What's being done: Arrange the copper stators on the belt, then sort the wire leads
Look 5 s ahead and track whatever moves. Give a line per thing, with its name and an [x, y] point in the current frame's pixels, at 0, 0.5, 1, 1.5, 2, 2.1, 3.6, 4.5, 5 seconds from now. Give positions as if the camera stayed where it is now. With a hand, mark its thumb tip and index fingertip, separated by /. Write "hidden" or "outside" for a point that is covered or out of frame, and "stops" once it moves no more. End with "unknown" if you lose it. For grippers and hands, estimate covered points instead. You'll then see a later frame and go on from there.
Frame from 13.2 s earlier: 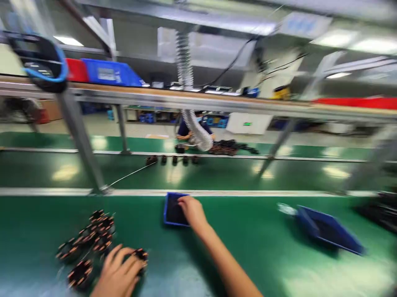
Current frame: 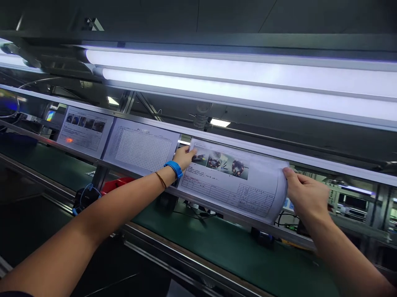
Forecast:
laminated instruction sheet with photos: [233, 180] [234, 181] [229, 178] [229, 175] [231, 176] [231, 177] [227, 174] outside outside
left hand: [200, 149]/[198, 150] [197, 145]/[196, 142] [196, 145]/[195, 142] stops

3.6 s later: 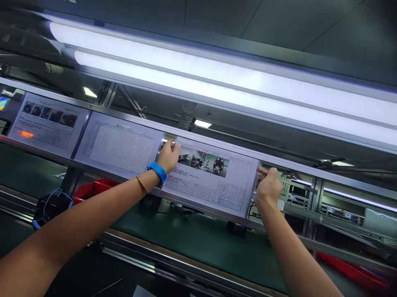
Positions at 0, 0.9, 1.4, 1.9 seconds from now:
laminated instruction sheet with photos: [210, 175] outside stops

